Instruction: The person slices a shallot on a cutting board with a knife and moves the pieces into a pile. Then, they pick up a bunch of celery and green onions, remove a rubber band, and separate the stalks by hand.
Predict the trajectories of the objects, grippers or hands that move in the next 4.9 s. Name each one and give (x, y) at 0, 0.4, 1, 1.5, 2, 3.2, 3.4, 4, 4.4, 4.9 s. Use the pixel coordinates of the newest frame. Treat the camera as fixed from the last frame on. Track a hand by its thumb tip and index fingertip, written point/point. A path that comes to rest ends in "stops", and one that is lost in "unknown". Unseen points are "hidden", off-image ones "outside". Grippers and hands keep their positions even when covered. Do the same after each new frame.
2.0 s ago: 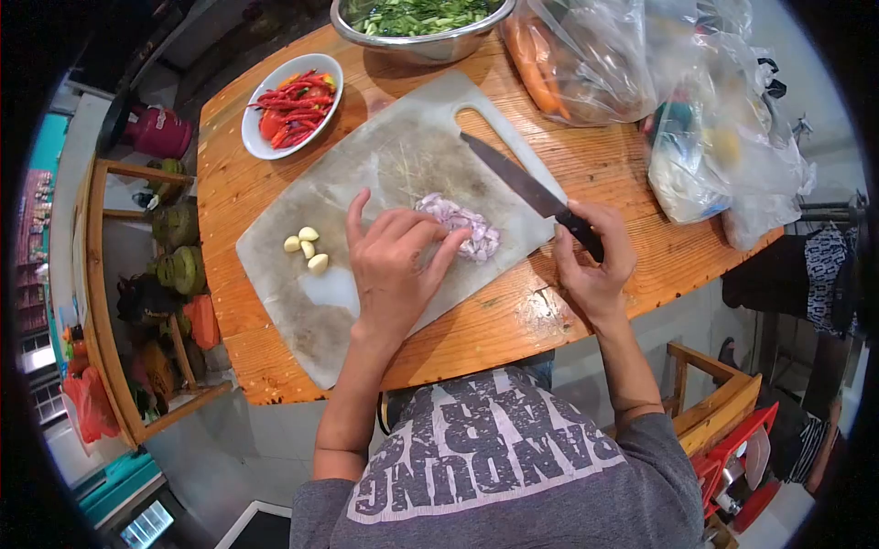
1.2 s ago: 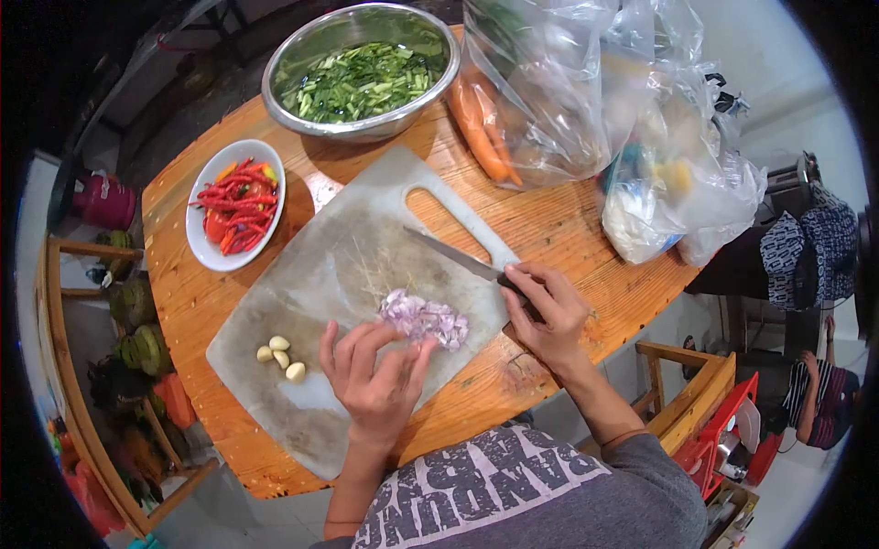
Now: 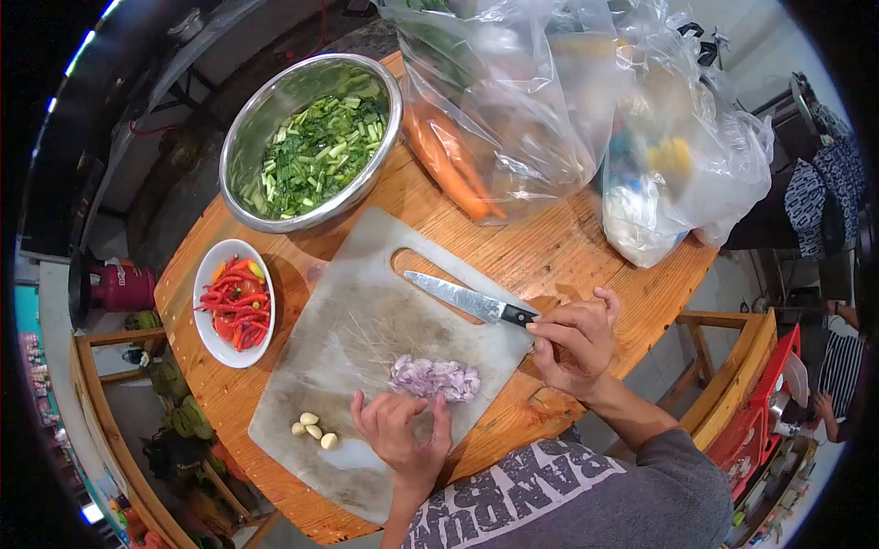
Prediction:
clear plastic bag with carrots: (494, 117) (494, 117) (494, 117) (494, 117) (494, 117) (494, 117) (494, 117) (477, 105) (494, 102) (487, 113)
left hand: (426, 402)/(415, 394) (419, 402)/(403, 395) (425, 394)/(407, 390) (431, 393)/(423, 391) (439, 400)/(436, 392) (421, 395)/(413, 386) (427, 396)/(419, 384) (426, 398)/(427, 389) (429, 398)/(428, 388) (420, 400)/(411, 389)
right hand: (539, 337)/(532, 331) (539, 338)/(532, 330) (537, 333)/(534, 328) (541, 333)/(535, 326) (541, 334)/(536, 327) (549, 334)/(549, 328) (555, 335)/(561, 335) (493, 141)/(482, 72) (458, 181)/(444, 117) (636, 492)/(577, 490)

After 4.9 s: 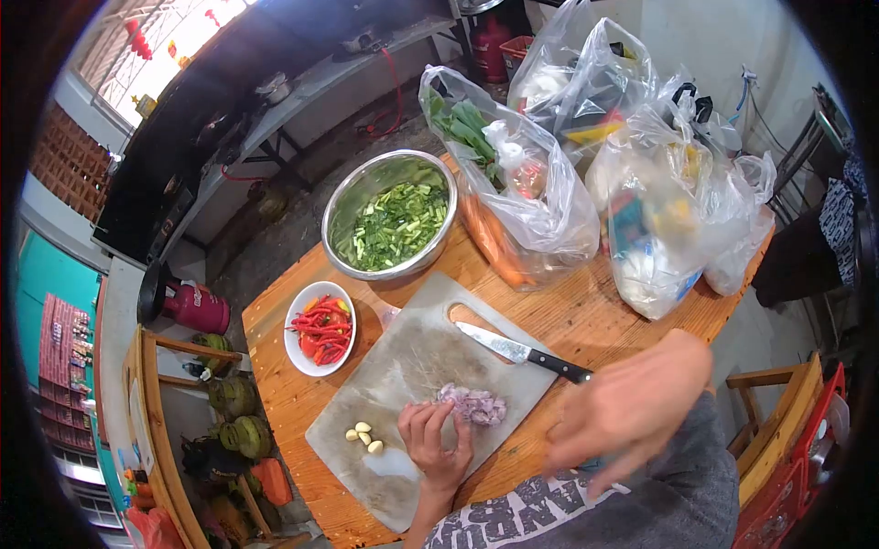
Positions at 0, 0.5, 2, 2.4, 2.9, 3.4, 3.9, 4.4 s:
clear plastic bag with carrots: (519, 199) (519, 199) (519, 199) (519, 199) (519, 199) (525, 199) (535, 216) (538, 243)
bunch of green onions and celery: (470, 135) (470, 135) (470, 135) (470, 135) (477, 133) (494, 122) (538, 103) (523, 106)
left hand: (455, 418)/(449, 404) (451, 421)/(444, 407) (455, 420)/(451, 406) (462, 420)/(459, 406) (466, 420)/(464, 407) (460, 418)/(461, 406) (460, 422)/(463, 412) (591, 221)/(567, 184)
right hand: (608, 489)/(553, 474) (733, 505)/(664, 541) (697, 477)/(630, 486) (453, 152)/(454, 141) (484, 162)/(496, 136) (485, 126)/(495, 99) (526, 108)/(528, 71) (502, 108)/(512, 71)

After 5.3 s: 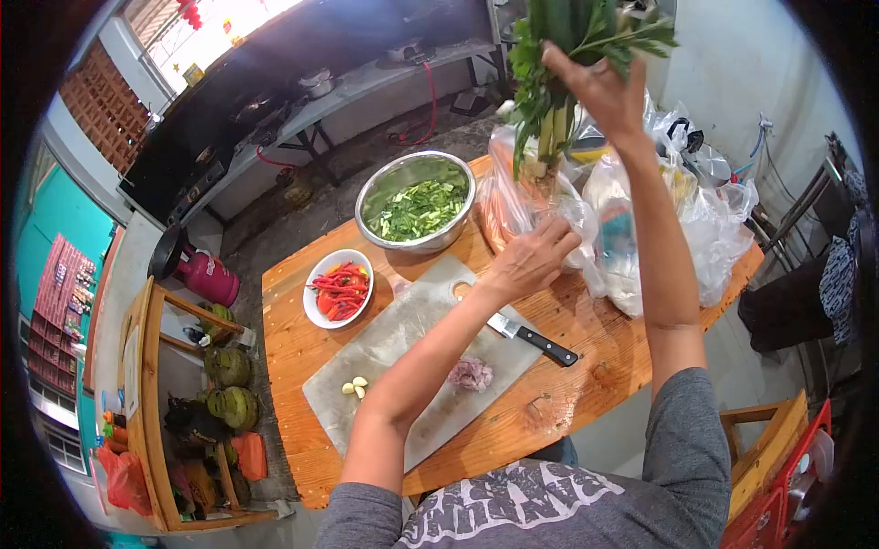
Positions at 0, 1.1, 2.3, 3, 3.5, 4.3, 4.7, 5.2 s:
clear plastic bag with carrots: (533, 206) (534, 239) stops
bunch of green onions and celery: (558, 82) (511, 291) (513, 310) (502, 331) (510, 341) (503, 318) (515, 313) (515, 303)
red rubber band: hidden hidden (528, 265) hidden hidden (573, 305) hidden hidden
left hand: (556, 265)/(571, 240) (519, 287)/(532, 274) (509, 290)/(528, 307) (514, 331)/(509, 325) (499, 366)/(496, 336) (491, 317)/(516, 298) (504, 310)/(525, 293) (484, 285)/(532, 282)
right hand: (543, 58)/(575, 27) (499, 190)/(507, 194) (562, 249)/(562, 261) (537, 205)/(507, 212) (604, 210)/(569, 198) (591, 315)/(583, 313) (592, 320)/(590, 316) (562, 318)/(579, 304)

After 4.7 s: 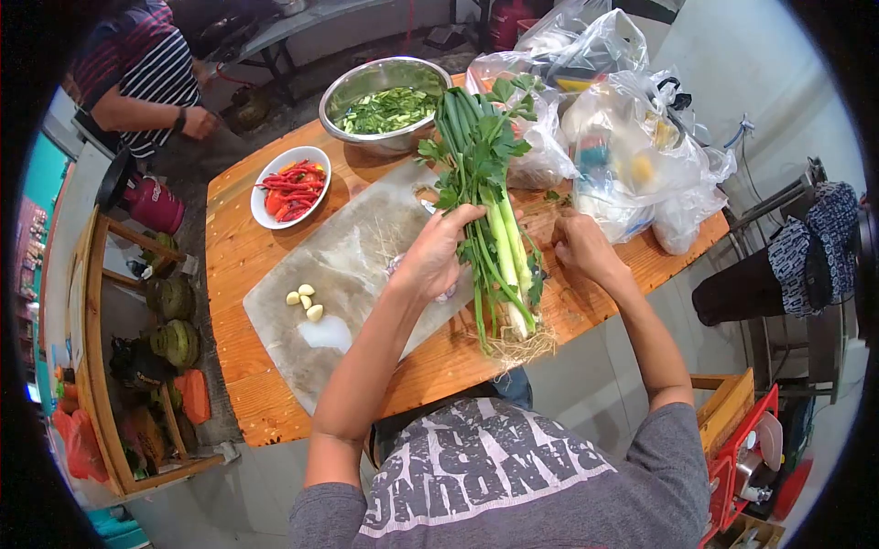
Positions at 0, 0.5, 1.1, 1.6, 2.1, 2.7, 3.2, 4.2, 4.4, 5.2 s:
bunch of green onions and celery: (492, 213) (494, 201) (494, 201) (498, 220) (500, 230) (500, 230) (500, 230) (500, 230) (500, 230) (491, 209)
leafy celery stalk: hidden hidden (523, 242) (552, 195) (554, 209) (645, 253) (523, 245) (529, 189) (522, 216) (564, 172)
leafy celery stalk: hidden hidden hidden (499, 264) (490, 263) (511, 278) (478, 261) (484, 337) stops
green onion with roots: hidden hidden hidden hidden hidden hidden hidden (517, 238) (514, 232) (547, 184)
left hand: (481, 207)/(502, 196) (463, 176)/(512, 183) (437, 179)/(508, 185) (472, 206)/(504, 208) (443, 240)/(423, 255) (442, 243)/(448, 236) (406, 140)/(426, 128) (491, 295)/(486, 287) (513, 289)/(514, 271) (501, 259)/(506, 244)
right hand: (561, 242)/(560, 239) (545, 221)/(562, 212) (538, 264)/(534, 251) (537, 244)/(552, 234) (552, 228)/(541, 219) (660, 201)/(636, 186) (512, 287)/(535, 264) (545, 215)/(548, 207) (532, 254)/(542, 233) (567, 211)/(549, 189)

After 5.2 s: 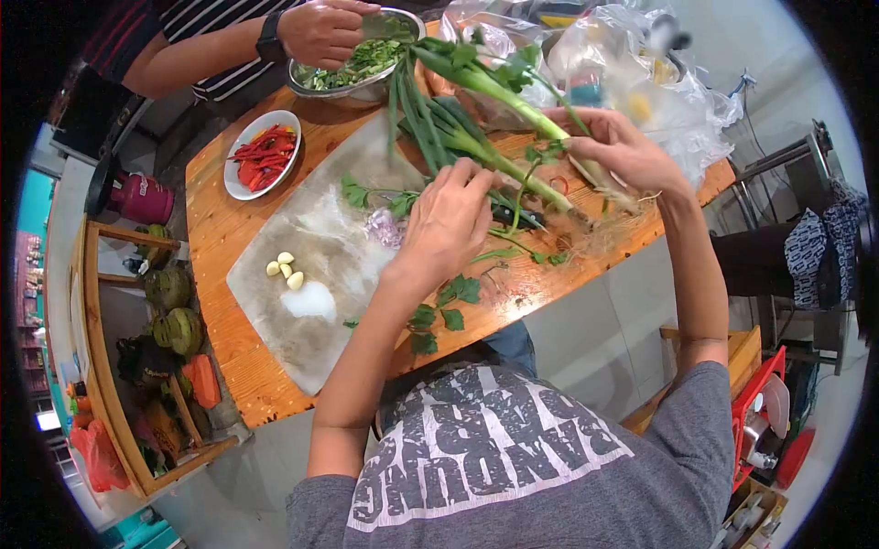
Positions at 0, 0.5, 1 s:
leafy celery stalk: (552, 103) (573, 35) (558, 20)
green onion with roots: (533, 117) (643, 22) outside
left hand: (488, 204)/(492, 187) (551, 179)/(567, 157) (540, 167)/(558, 146)
right hand: (558, 145)/(537, 124) outside outside

